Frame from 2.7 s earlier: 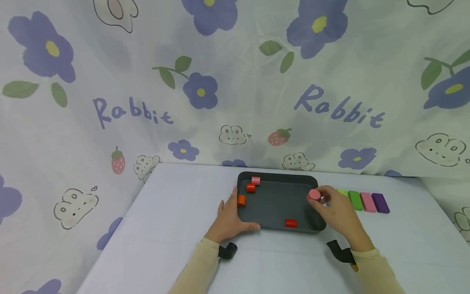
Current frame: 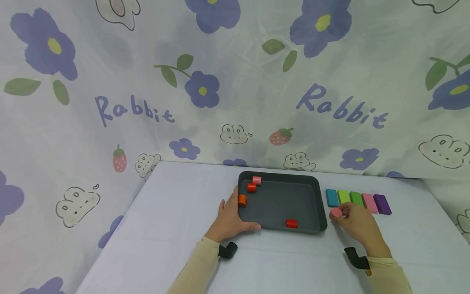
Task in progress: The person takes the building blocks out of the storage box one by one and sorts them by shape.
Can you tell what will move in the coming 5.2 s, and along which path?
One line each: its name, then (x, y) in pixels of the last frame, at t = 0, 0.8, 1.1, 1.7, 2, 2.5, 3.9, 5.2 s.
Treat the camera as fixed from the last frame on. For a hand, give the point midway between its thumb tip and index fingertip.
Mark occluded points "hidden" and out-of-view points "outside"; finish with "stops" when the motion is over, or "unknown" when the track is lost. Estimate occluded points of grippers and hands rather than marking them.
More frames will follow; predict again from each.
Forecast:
red cylinder block: (292, 223) (292, 223) (292, 223) (292, 223) (292, 223) (292, 223) (289, 221) (295, 213)
right hand: (330, 216) (334, 213) (335, 207) (318, 203) (307, 207) (294, 214) (281, 221) (286, 216)

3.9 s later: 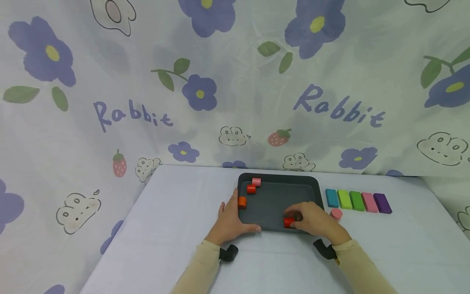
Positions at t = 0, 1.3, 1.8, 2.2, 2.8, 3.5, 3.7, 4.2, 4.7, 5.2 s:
red cylinder block: (289, 222) (294, 214) (301, 211) (309, 209) (320, 208) (339, 202) (343, 202) (349, 203) (352, 208) (350, 212)
right hand: (281, 222) (286, 217) (294, 214) (302, 212) (314, 210) (333, 204) (338, 204) (345, 205) (347, 211) (346, 215)

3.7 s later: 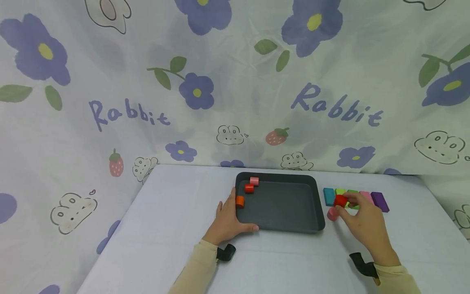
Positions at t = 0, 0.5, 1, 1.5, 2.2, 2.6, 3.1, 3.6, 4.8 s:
red cylinder block: (340, 201) (347, 202) (349, 207) (347, 211) stops
right hand: (335, 203) (342, 204) (345, 210) (344, 214) (344, 217) (344, 213) (344, 210) (337, 205) (284, 193)

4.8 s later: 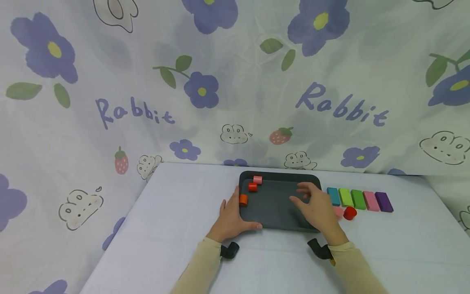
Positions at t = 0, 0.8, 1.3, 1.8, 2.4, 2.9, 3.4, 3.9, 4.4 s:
right hand: (288, 192) (262, 192) (249, 193) (240, 195) (237, 199) stops

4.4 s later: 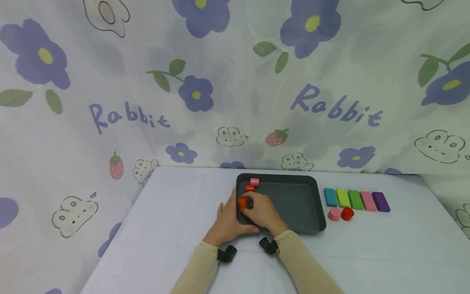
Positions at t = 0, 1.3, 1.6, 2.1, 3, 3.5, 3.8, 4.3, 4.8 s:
orange cylinder block: (242, 203) (251, 196) (251, 195) (258, 196) (286, 204) (306, 207) (316, 210) (335, 215) (355, 215)
right hand: (234, 204) (242, 199) (242, 198) (249, 199) (277, 207) (298, 210) (309, 213) (327, 218) (347, 219)

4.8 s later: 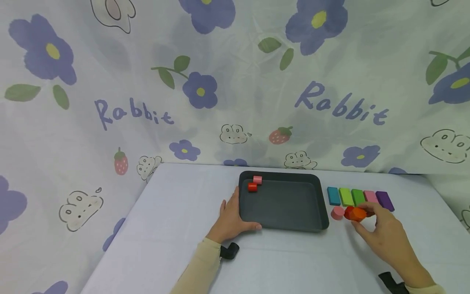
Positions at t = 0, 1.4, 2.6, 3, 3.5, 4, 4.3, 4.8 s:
right hand: (350, 218) (361, 214) (361, 218) (361, 218) (360, 216) (355, 206) (346, 203) (330, 199)

